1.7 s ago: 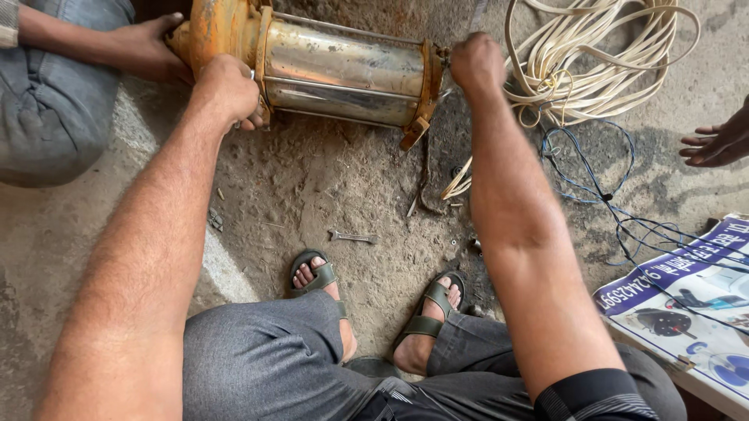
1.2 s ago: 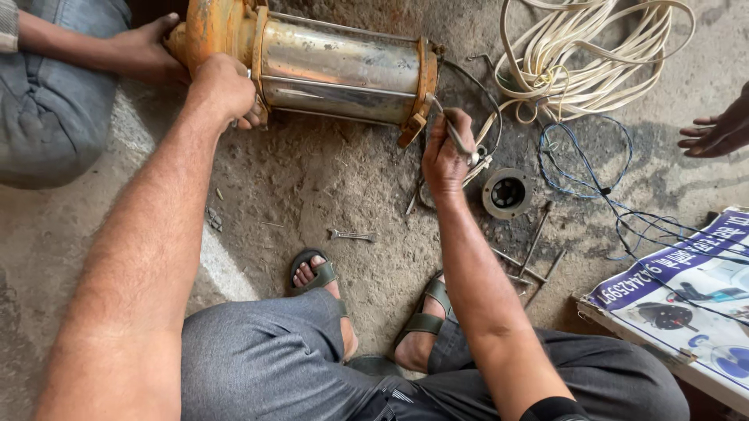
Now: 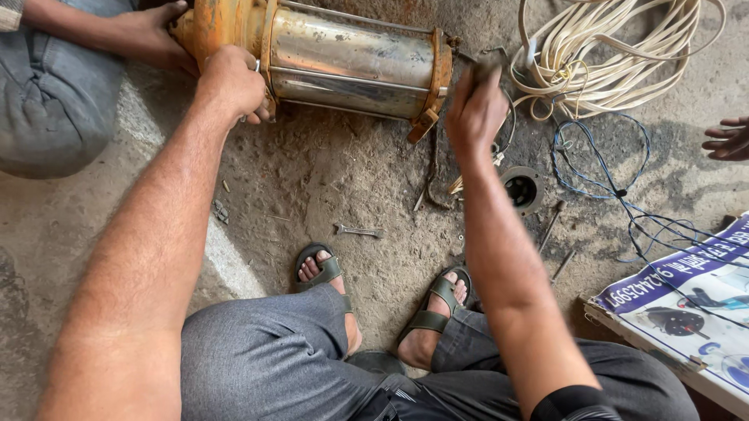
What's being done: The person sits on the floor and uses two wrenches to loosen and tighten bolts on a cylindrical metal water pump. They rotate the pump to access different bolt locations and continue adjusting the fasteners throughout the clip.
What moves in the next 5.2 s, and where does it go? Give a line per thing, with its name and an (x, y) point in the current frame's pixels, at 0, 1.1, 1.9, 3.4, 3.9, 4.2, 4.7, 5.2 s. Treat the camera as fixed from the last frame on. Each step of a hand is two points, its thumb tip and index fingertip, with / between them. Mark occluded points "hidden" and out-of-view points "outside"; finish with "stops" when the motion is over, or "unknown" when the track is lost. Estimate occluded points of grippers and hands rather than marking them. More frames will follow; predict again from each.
long offset ring wrench: (480, 72) (482, 75) (485, 101) (462, 51) (502, 57) (486, 110) (467, 25) (506, 70)
left hand: (249, 89)/(249, 63) (249, 85)/(252, 64) (245, 82)/(251, 65) (249, 85)/(251, 65) (250, 80)/(264, 84) (247, 80)/(257, 70) (250, 76)/(260, 77) (250, 79)/(263, 71)
right hand: (470, 63)/(468, 66) (473, 62)/(472, 67) (473, 89)/(471, 93) (452, 17)/(466, 11) (490, 49)/(496, 49) (477, 92)/(475, 95) (453, 14)/(473, 15) (494, 60)/(495, 65)

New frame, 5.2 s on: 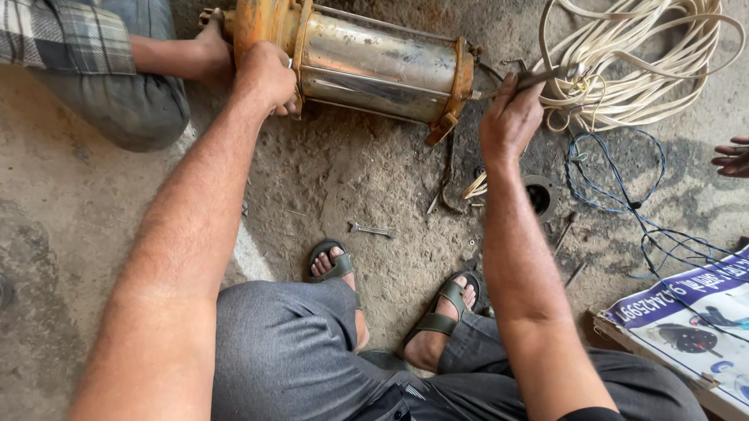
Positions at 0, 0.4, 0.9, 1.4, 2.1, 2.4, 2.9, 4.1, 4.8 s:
long offset ring wrench: (527, 81) (500, 111) (502, 53) (518, 46) (503, 94) (485, 53) (527, 55) (535, 66) (510, 95)
right hand: (515, 70)/(516, 75) (490, 101)/(487, 105) (493, 31)/(500, 32) (511, 32)/(516, 36) (493, 82)/(489, 86) (481, 36)/(489, 30) (510, 50)/(516, 53) (521, 57)/(524, 63) (503, 86)/(499, 91)

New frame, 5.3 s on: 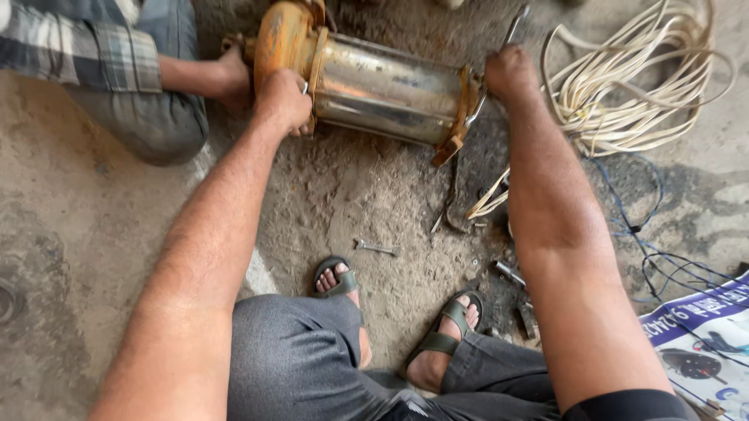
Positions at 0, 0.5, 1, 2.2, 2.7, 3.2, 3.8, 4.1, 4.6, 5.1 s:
cylindrical steel water pump with orange ends: (358, 82) (358, 82) (358, 82) (358, 82) (358, 82) (358, 88) (365, 95) (358, 108) (355, 120) (342, 148)
long offset ring wrench: (497, 64) (536, 110) (502, 142) (521, 136) (466, 159) (449, 119) (444, 144) (436, 163) (429, 185) (422, 222)
silver open-end wrench: (304, 88) (307, 87) (302, 89) (302, 87) (286, 76) (304, 22) (372, 59) (373, 81) (370, 101) (361, 156)
left hand: (298, 101)/(307, 91) (301, 104)/(312, 99) (299, 112)/(309, 89) (302, 110)/(306, 104) (290, 99)/(273, 80) (315, 31)/(302, 23) (381, 108)/(356, 74) (366, 130)/(361, 80) (369, 150)/(362, 93) (354, 160)/(353, 151)
right hand: (494, 40)/(500, 53) (524, 100)/(520, 112) (497, 130)/(493, 134) (512, 127)/(501, 151) (459, 163)/(464, 164) (450, 125)/(455, 113) (444, 150)/(448, 140) (430, 170)/(440, 159) (426, 188)/(435, 175) (417, 223)/(427, 206)

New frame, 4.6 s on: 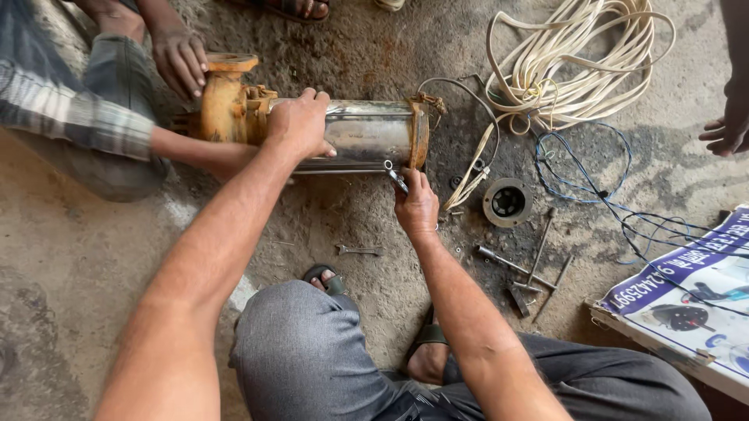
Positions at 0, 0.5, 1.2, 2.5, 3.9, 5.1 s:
cylindrical steel water pump with orange ends: (316, 131) (308, 161) (307, 191) (312, 196) stops
long offset ring wrench: (400, 182) (400, 220) (367, 257) (437, 270) (417, 249) (412, 235)
silver open-end wrench: (328, 111) (327, 165) (328, 213) (258, 224) stops
left hand: (334, 158)/(318, 104) (322, 170)/(318, 161) (315, 212)/(319, 213) (255, 236)/(255, 229) (258, 233)/(252, 215) (257, 232)/(257, 224)
right hand: (398, 186)/(404, 172) (395, 222)/(402, 204) (366, 266)/(371, 267) (434, 271)/(434, 267) (406, 261)/(405, 258) (409, 241)/(413, 233)

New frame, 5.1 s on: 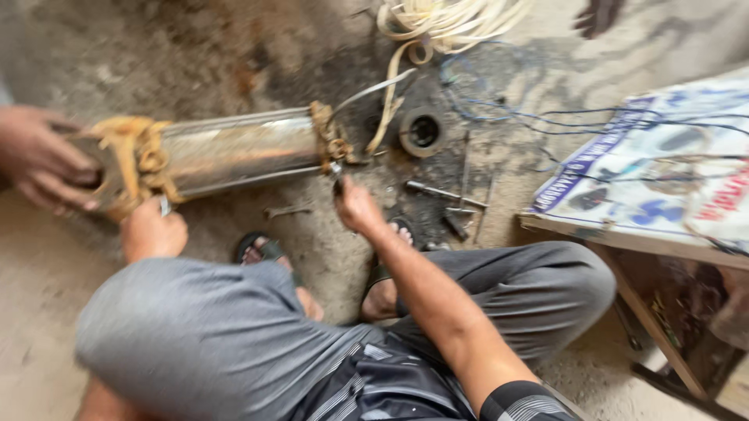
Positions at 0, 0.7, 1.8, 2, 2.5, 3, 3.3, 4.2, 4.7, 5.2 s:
long offset ring wrench: (338, 185) (339, 188) (338, 191) (336, 188) (354, 205) (337, 190) (340, 193) (344, 197) (358, 204) (346, 198)
right hand: (336, 190)/(339, 183) (335, 202)/(343, 195) (331, 204)/(342, 181) (325, 193)/(335, 179) (336, 205)/(343, 211) (327, 196)/(336, 185) (316, 205)/(339, 189) (330, 217)/(343, 200) (329, 218)/(355, 218) (330, 221)/(344, 204)

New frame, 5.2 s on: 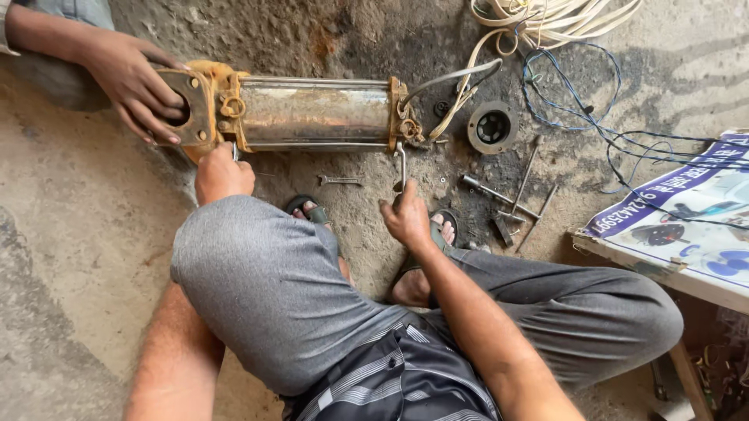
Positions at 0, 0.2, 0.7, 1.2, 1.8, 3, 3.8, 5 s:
long offset ring wrench: (403, 180) (403, 178) (416, 187) (426, 179) (395, 223) (477, 98) (444, 31) (451, 49)
silver open-end wrench: (234, 153) (235, 151) (241, 151) (234, 148) (207, 62) (225, 41) (226, 37) (231, 44)
left hand: (239, 163)/(232, 147) (238, 162)/(230, 146) (245, 159)/(239, 146) (240, 162)/(230, 160) (189, 56)/(192, 44) (231, 19)/(218, 7) (229, 36)/(220, 26) (241, 50)/(233, 70)
right hand: (382, 200)/(399, 185) (384, 198)/(404, 185) (384, 211)/(421, 188) (414, 195)/(428, 173) (389, 230)/(384, 219) (473, 94)/(472, 95) outside/(440, 18) (454, 24)/(455, 30)

